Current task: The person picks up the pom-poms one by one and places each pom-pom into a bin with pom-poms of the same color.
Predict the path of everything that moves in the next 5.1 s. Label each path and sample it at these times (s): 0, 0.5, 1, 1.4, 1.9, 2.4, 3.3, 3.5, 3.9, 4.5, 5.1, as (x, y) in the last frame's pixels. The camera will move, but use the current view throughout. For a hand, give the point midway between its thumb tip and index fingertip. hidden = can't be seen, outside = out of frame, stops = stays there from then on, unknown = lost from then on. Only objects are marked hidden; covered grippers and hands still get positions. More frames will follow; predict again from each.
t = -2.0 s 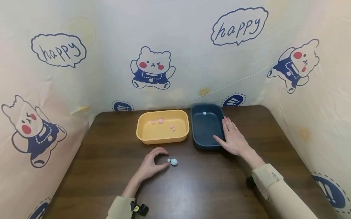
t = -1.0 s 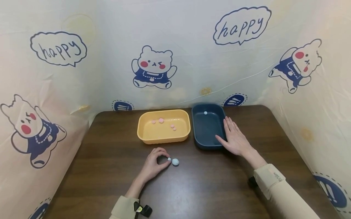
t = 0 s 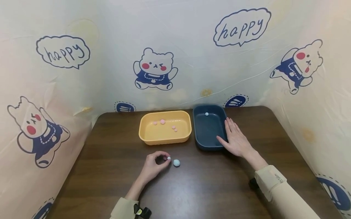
small light blue pom-pom: (169, 158) (170, 154) (170, 149) (175, 143) (183, 137) (191, 133) (205, 128) (206, 127) (208, 123) (203, 132) (203, 132)
left hand: (164, 159) (166, 155) (166, 150) (171, 144) (178, 137) (187, 133) (200, 127) (201, 126) (203, 122) (205, 120) (200, 131)

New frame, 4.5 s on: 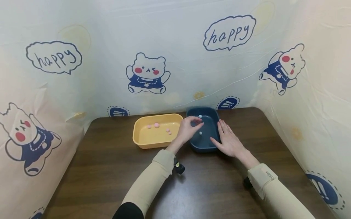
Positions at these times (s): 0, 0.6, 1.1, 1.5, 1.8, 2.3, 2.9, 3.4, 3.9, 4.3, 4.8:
large light blue pom-pom: (171, 165) (171, 165) (171, 165) (171, 165) (171, 165) (171, 165) (171, 163) (170, 162) (172, 160) (171, 159) (174, 155)
left hand: (198, 122) (193, 132) (184, 143) (178, 155) (171, 160) (169, 165) (168, 162) (167, 162) (169, 162) (168, 160) (170, 156)

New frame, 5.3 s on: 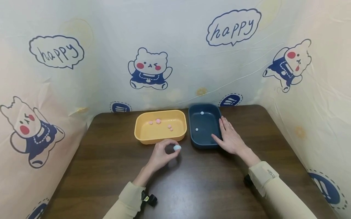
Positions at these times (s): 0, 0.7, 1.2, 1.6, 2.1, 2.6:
large light blue pom-pom: (177, 148) (183, 142) (188, 139) (191, 135) (196, 132) (201, 128)
left hand: (174, 149) (179, 143) (185, 139) (188, 135) (193, 133) (198, 127)

